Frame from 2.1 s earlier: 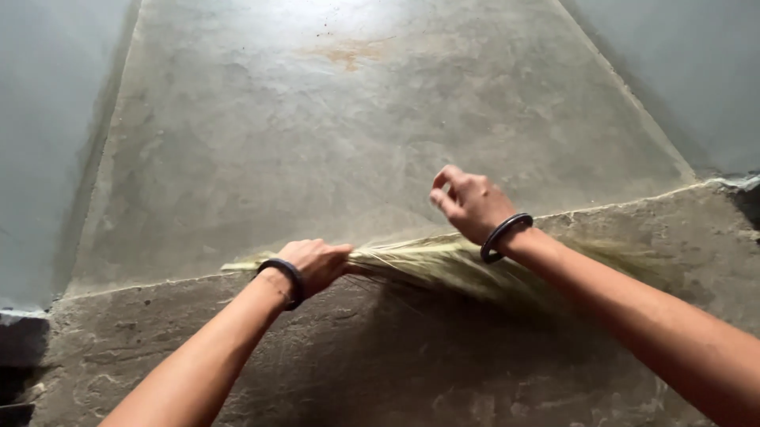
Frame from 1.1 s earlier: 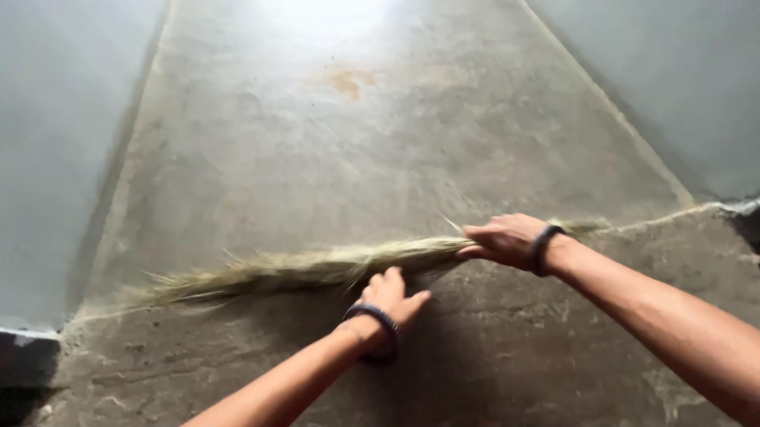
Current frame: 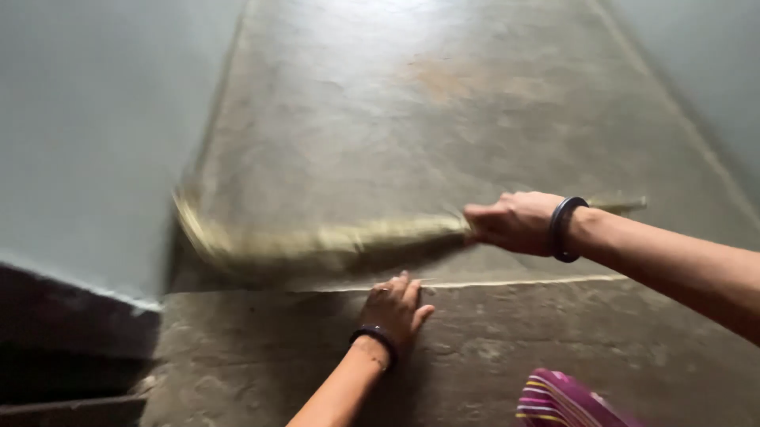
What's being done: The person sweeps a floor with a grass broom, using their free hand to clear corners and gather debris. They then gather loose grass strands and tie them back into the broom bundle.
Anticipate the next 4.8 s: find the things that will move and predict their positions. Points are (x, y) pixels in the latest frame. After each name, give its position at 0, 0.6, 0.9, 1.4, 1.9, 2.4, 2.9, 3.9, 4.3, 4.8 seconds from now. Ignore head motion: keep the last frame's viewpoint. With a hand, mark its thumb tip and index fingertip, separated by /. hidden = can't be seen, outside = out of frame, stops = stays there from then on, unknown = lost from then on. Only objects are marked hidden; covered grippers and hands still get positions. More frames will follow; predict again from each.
grass broom: (374, 243) (382, 220) (364, 145) (364, 236) (462, 112) (396, 138) (413, 220) (389, 103) (388, 60) (422, 84)
left hand: (432, 308)/(414, 288) (354, 230)/(352, 227) (352, 210)/(354, 207) (407, 142)/(392, 141) (426, 144)/(419, 121) (497, 152)/(478, 126) (426, 111)/(397, 93) (353, 193)/(331, 174) (319, 257)/(291, 212) (365, 227)/(296, 208)
right hand: (484, 226)/(491, 214) (478, 204)/(482, 202) (443, 165)/(454, 169) (424, 221)/(431, 216) (494, 152)/(500, 158) (481, 188)/(488, 179) (484, 192)/(484, 181) (446, 121)/(453, 119) (407, 101)/(413, 104) (461, 111)/(465, 117)

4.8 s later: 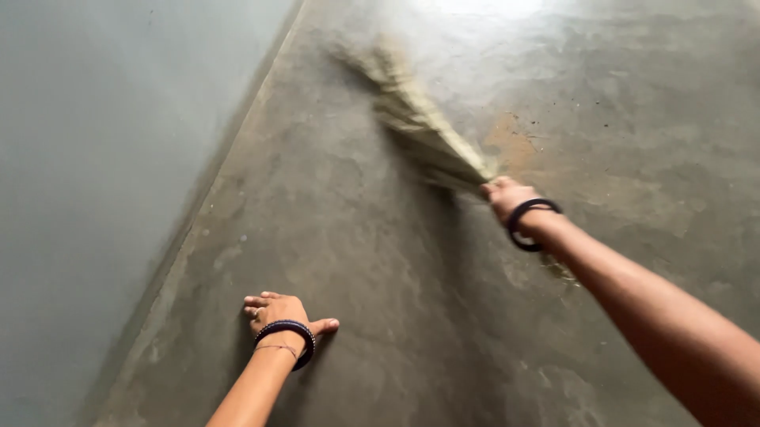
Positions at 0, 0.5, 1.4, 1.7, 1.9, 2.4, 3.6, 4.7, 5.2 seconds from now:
grass broom: (439, 142) (396, 268) (421, 226) (546, 170) (409, 177) (412, 193) (380, 217) (422, 270) (510, 185)
left hand: (334, 325)/(258, 290) (332, 299)/(324, 279) (326, 283)/(324, 274) (334, 282)/(325, 254) (366, 306)/(373, 274) (375, 329)/(390, 292) (401, 329)/(391, 287) (392, 334)/(381, 301) (473, 275)/(451, 263)
right hand: (485, 187)/(492, 189) (506, 314)/(513, 306) (522, 288)/(532, 284) (575, 215)/(594, 229) (492, 242)/(500, 233) (472, 246)/(480, 242) (486, 285)/(484, 270) (526, 341)/(533, 331) (507, 261)/(525, 259)

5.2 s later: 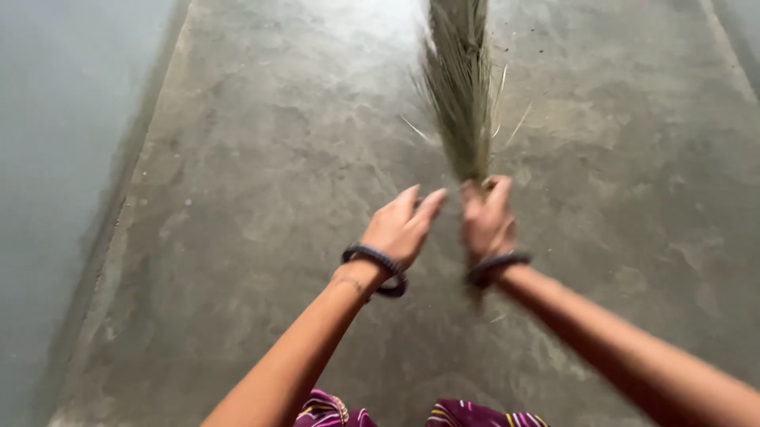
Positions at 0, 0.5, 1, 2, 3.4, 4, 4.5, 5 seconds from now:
grass broom: (463, 113) (526, 326) (413, 113) (561, 244) (497, 151) (749, 330) (570, 150) (715, 316)
left hand: (435, 197)/(413, 194) (406, 290)/(424, 278) (372, 177)/(368, 172) (430, 275)/(442, 272) (441, 200)/(433, 197) (515, 245)/(499, 220) (414, 266)/(437, 235) (400, 277)/(435, 239)
right hand: (465, 186)/(481, 186) (423, 302)/(425, 304) (413, 235)/(415, 250) (414, 216)/(412, 231) (489, 242)/(511, 222) (531, 267)/(529, 271) (538, 224)/(557, 233) (554, 233)/(557, 243)

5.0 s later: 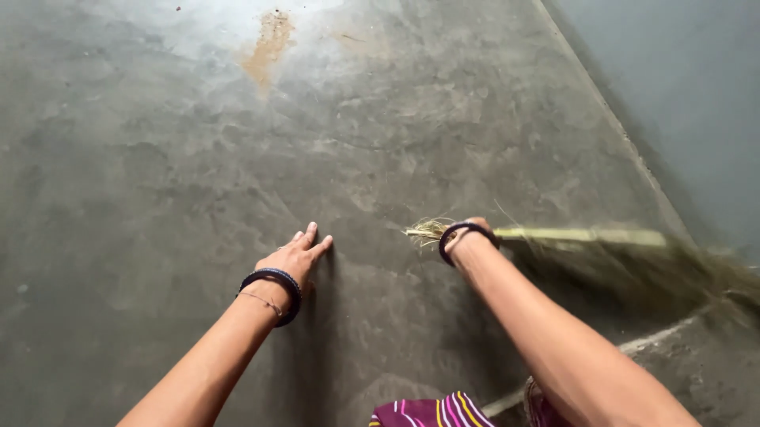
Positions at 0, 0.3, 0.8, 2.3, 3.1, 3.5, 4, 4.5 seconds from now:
grass broom: (576, 240) (478, 101) (572, 199) (519, 170) (305, 205) (387, 86) (190, 262) (293, 86)
left hand: (303, 286)/(330, 236) (298, 277)/(330, 234) (293, 276)/(332, 237) (303, 263)/(327, 235) (300, 272)/(325, 238) (304, 280)/(328, 246) (305, 281)/(323, 252) (292, 297)/(250, 236)
right hand: (443, 199)/(447, 207) (460, 150)/(470, 159) (509, 157)/(471, 175) (437, 202)/(409, 211) (419, 218)/(441, 224) (418, 140)/(433, 166) (300, 239)/(326, 227) (358, 140)/(391, 161)

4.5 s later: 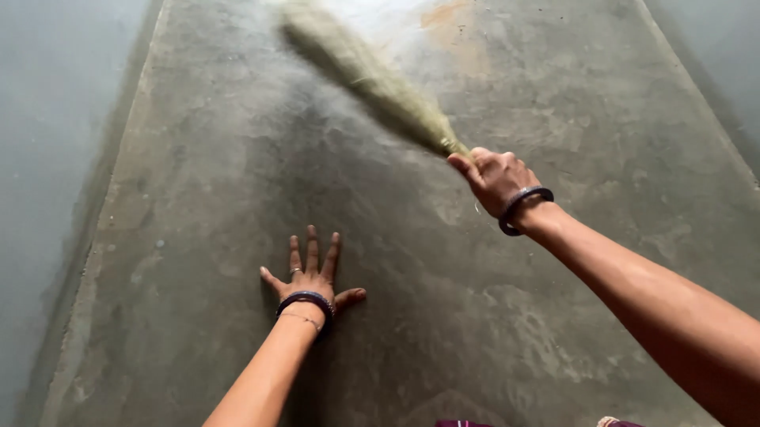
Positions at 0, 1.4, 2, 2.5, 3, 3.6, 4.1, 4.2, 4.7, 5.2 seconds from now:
grass broom: (398, 104) (281, 221) (507, 192) (329, 134) (324, 115) (274, 180) (291, 222) (307, 182) (549, 167) (387, 115)
left hand: (367, 296)/(337, 235) (356, 297)/(326, 256) (328, 244)/(279, 203) (310, 271)/(271, 232) (298, 290)/(261, 261) (293, 284)/(260, 254) (292, 282)/(257, 251) (293, 281)/(258, 250) (303, 278)/(269, 247) (336, 279)/(315, 242)
right hand: (451, 158)/(479, 180) (374, 235)/(399, 231) (454, 231)/(439, 256) (387, 197)/(410, 206) (375, 154)/(407, 169) (388, 204)/(418, 207) (410, 239)/(435, 229) (422, 219)/(447, 218) (529, 208)/(505, 232) (413, 165)/(414, 195)

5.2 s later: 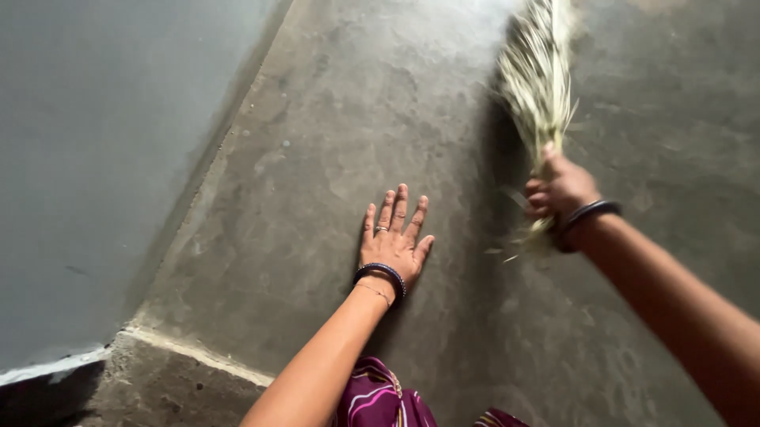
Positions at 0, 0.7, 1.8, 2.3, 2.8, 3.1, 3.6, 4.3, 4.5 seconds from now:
grass broom: (540, 95) (544, 79) (444, 169) (479, 168) (491, 199) (483, 187) (523, 72) (548, 52) (436, 100)
left hand: (430, 237)/(423, 196) (428, 245)/(418, 202) (409, 269)/(394, 224) (414, 364)/(394, 335) (354, 303)/(340, 279) (327, 261)/(314, 241) (371, 199)/(353, 179) (412, 225)/(399, 184) (435, 219)/(420, 171)
right hand: (546, 153)/(534, 183) (574, 137)/(587, 166) (582, 213)/(610, 212) (594, 205)/(630, 210) (614, 227)/(658, 223) (608, 213)/(654, 200) (605, 126)/(634, 146) (577, 119)/(582, 150) (544, 166)/(559, 174)

